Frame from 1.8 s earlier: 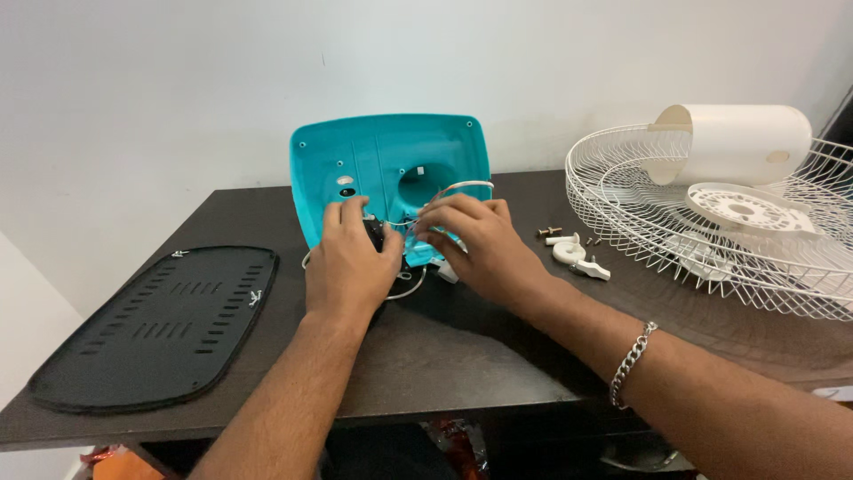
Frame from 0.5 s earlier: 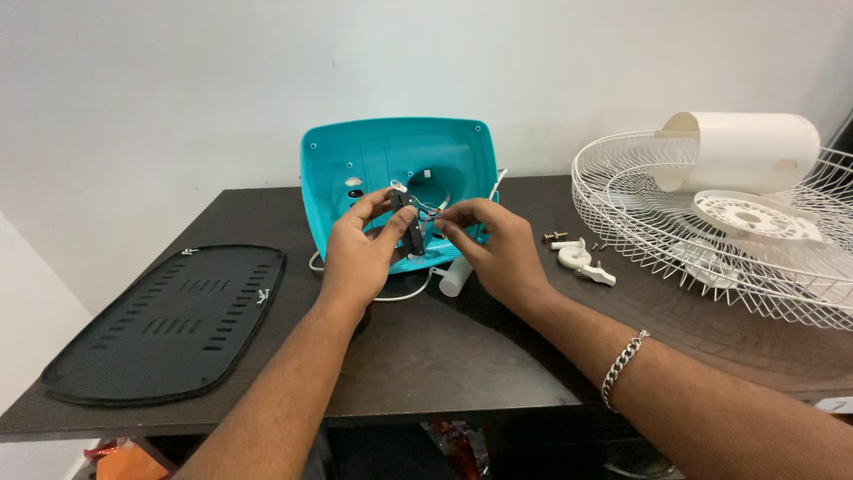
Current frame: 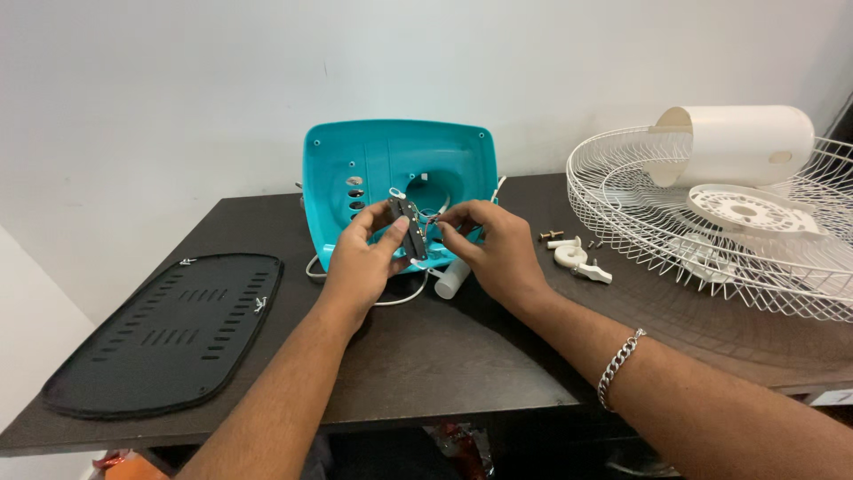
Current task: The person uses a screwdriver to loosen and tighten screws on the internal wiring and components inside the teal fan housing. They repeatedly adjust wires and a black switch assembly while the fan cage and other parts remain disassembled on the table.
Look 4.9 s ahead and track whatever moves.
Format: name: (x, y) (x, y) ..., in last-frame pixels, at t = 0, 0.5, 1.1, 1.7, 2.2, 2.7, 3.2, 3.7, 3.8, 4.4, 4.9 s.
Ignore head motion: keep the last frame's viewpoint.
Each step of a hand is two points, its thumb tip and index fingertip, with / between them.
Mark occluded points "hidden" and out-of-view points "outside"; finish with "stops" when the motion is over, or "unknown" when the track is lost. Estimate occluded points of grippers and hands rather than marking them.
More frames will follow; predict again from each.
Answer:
left hand: (403, 220)/(399, 205) (410, 230)/(404, 213) (417, 232)/(411, 214) (411, 235)/(404, 216) (411, 239)/(394, 215) (410, 238)/(392, 212) (411, 239)/(391, 210) (411, 237)/(389, 207) stops
right hand: (443, 230)/(447, 218) (440, 236)/(440, 221) (439, 239)/(438, 223) (431, 244)/(437, 232) (433, 245)/(433, 222) (434, 246)/(431, 225) (433, 248)/(425, 217) (428, 243)/(433, 234) (430, 240)/(434, 235) (429, 233)/(438, 227) (428, 236)/(441, 236)

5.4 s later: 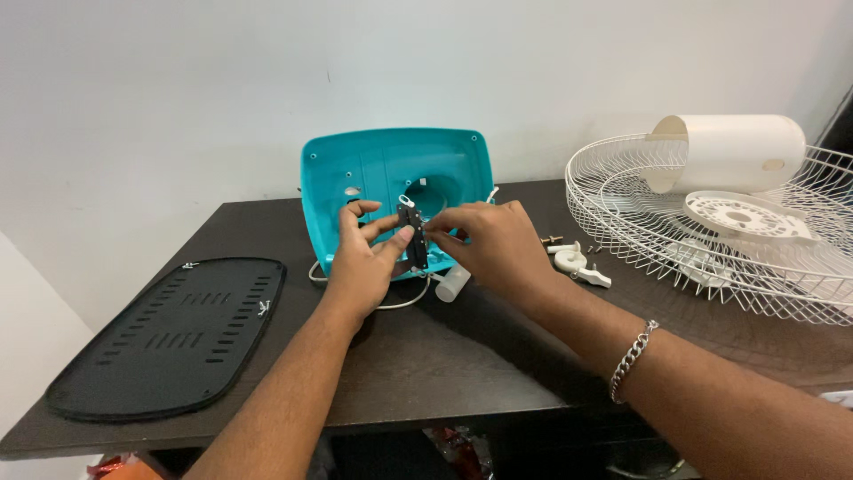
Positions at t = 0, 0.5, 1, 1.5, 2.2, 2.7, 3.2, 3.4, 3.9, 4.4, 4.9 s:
black switch assembly: (413, 236) (414, 237) (414, 233) (412, 231) (411, 233) (417, 231) (424, 229) (433, 215) (439, 230) (450, 193) (410, 210)
white cylindrical capacitor: (452, 283) (452, 283) (452, 283) (452, 283) (452, 283) (452, 283) (452, 283) (453, 282) (452, 281) (461, 260) (449, 258)
left hand: (406, 230)/(376, 207) (407, 231)/(377, 207) (403, 228)/(376, 207) (404, 220)/(372, 204) (401, 221)/(373, 199) (412, 224)/(373, 196) (393, 206)/(372, 204) (324, 196)/(289, 180) (341, 225)/(328, 209) (358, 227)/(331, 208) (371, 230)/(335, 207)
right hand: (431, 240)/(432, 231) (424, 235)/(428, 229) (432, 232)/(433, 224) (432, 229)/(436, 220) (431, 237)/(429, 203) (423, 235)/(419, 200) (423, 238)/(417, 198) (433, 216)/(425, 183) (446, 233)/(436, 205) (460, 195)/(450, 164) (418, 213)/(404, 181)

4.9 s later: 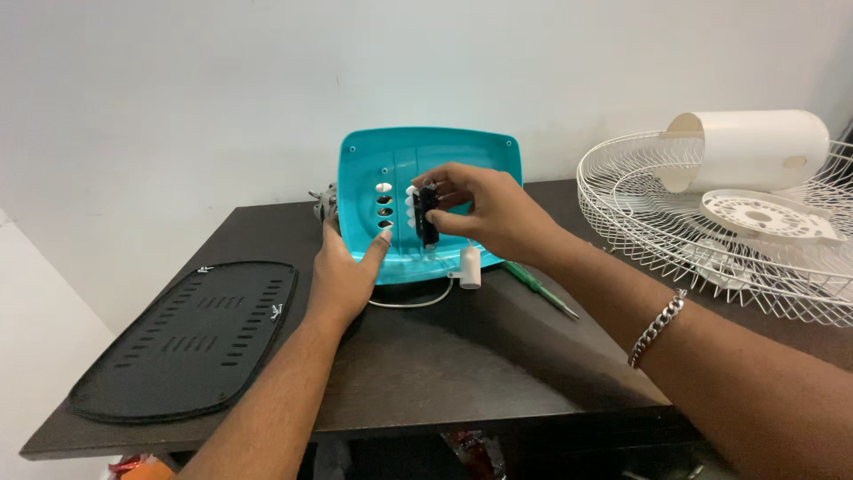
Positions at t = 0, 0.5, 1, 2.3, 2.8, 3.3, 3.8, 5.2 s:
black switch assembly: (425, 216) (407, 219) (391, 220) stops
left hand: (385, 235)/(349, 212) (388, 238)/(345, 209) (400, 236)/(362, 205) (388, 233)/(351, 198) (387, 230)/(349, 192) (388, 230)/(349, 193) (387, 230)/(354, 196) (384, 230)/(359, 203)
right hand: (434, 219)/(419, 186) (412, 215)/(406, 187) (391, 220)/(384, 183) (428, 271)/(432, 260) (402, 261)/(417, 251) (402, 259)/(419, 252) (402, 259)/(420, 254) (399, 265)/(403, 218)

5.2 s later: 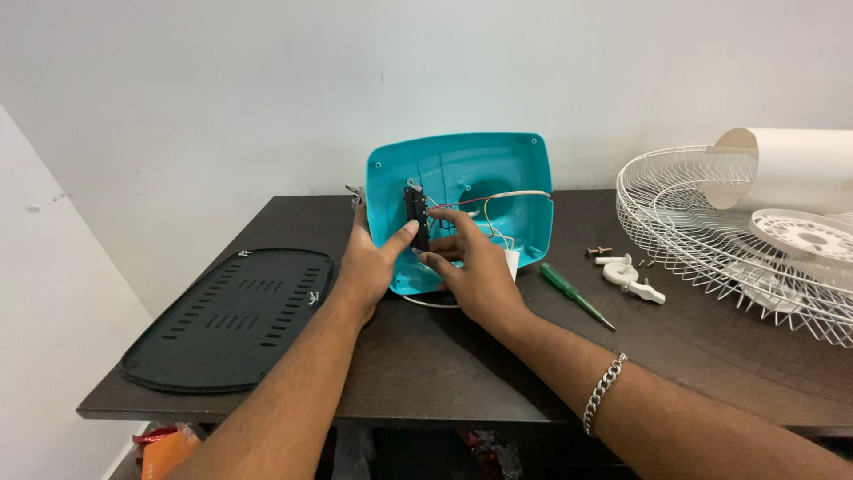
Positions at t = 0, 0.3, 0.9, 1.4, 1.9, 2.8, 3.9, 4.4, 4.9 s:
small silver screw: hidden hidden hidden hidden hidden hidden hidden (314, 300) (309, 274)
left hand: (412, 225)/(389, 196) (411, 224)/(386, 193) (415, 225)/(389, 197) (419, 227)/(392, 200) (418, 229)/(394, 198) (419, 238)/(404, 211) (311, 308)/(308, 305) (312, 307)/(304, 307) (306, 276)/(304, 280)
right hand: (425, 260)/(432, 213) (423, 259)/(432, 212) (426, 258)/(435, 210) (428, 259)/(436, 211) (430, 256)/(434, 209) (420, 261)/(417, 200) stops

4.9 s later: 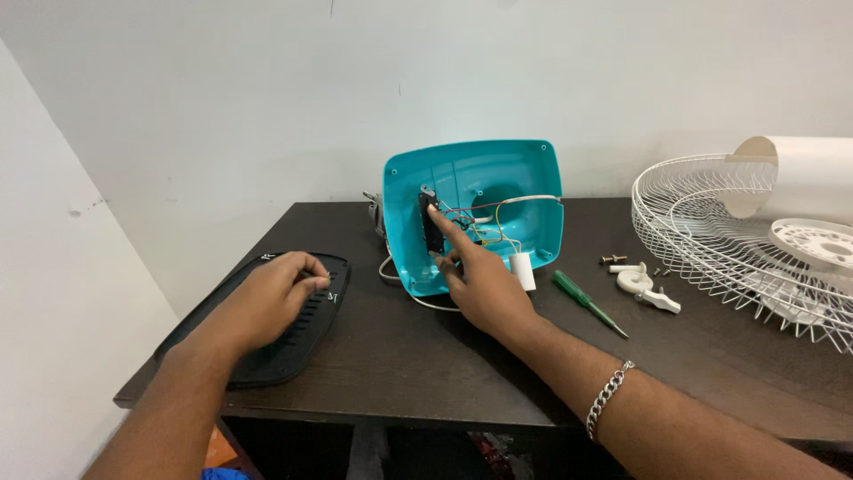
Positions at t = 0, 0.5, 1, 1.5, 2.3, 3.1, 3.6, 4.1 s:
small silver screw: (328, 277) (419, 192) (430, 194) (428, 192) (428, 192) (424, 189) hidden hidden
left hand: (325, 280)/(323, 283) (410, 193)/(410, 197) (424, 194)/(425, 201) (422, 192)/(423, 197) (424, 193)/(422, 197) (423, 187)/(397, 167) (427, 186)/(399, 157) (425, 183)/(414, 156)

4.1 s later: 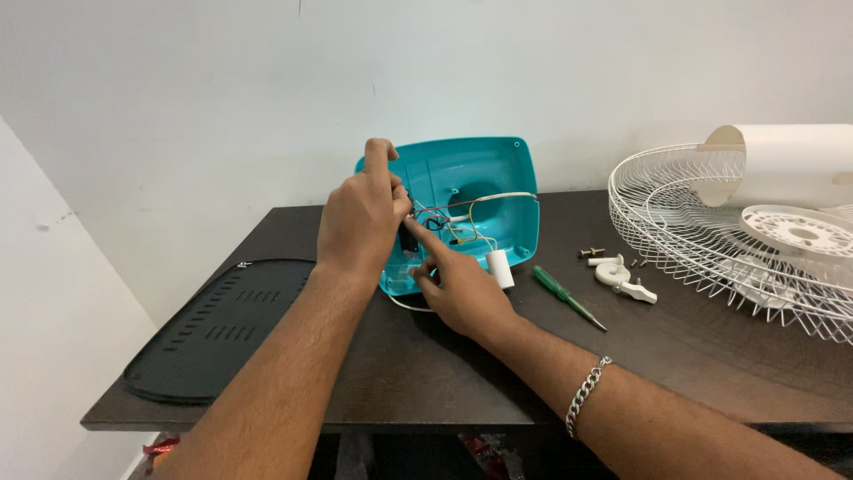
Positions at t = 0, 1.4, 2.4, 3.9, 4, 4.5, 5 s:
green screwdriver: (566, 296) (566, 296) (566, 296) (570, 285) (576, 267) (466, 197) (441, 196)
left hand: (398, 185)/(385, 157) (406, 192)/(387, 169) (397, 189)/(379, 162) (414, 219)/(393, 211) stops
right hand: (414, 278)/(412, 218) (409, 280)/(405, 213) (410, 283)/(407, 215) (550, 281)/(554, 261) (555, 264)/(563, 256) (455, 207)/(473, 190) (430, 208)/(426, 186)

